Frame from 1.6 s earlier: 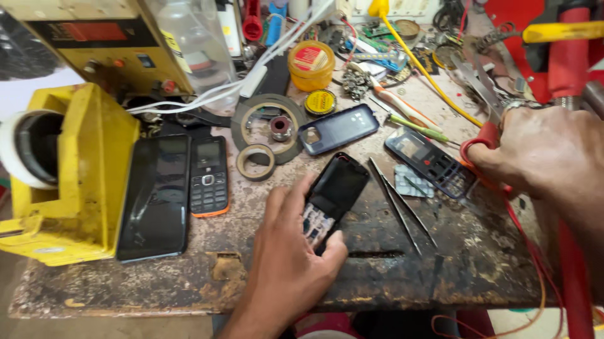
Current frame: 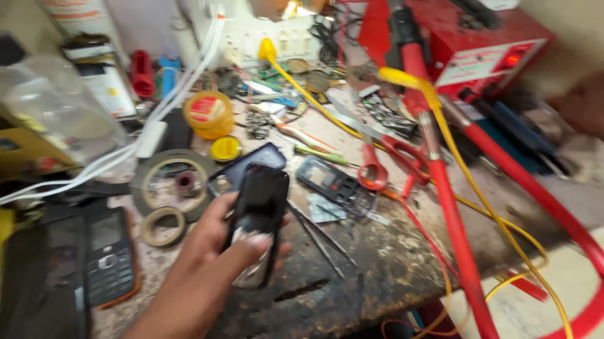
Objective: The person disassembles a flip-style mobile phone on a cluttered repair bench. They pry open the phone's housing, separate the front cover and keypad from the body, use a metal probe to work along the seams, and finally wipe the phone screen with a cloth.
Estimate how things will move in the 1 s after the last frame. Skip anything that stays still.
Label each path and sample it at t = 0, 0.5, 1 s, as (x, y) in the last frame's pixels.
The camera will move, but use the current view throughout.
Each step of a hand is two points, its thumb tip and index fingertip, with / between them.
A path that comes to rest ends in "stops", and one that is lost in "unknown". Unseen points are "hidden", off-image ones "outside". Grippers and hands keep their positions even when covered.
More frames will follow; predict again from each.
black phone body with exposed keypad board: (256, 224) (246, 192) (238, 192)
left hand: (260, 243)/(263, 205) (243, 198)/(253, 166) (231, 191)/(242, 163)

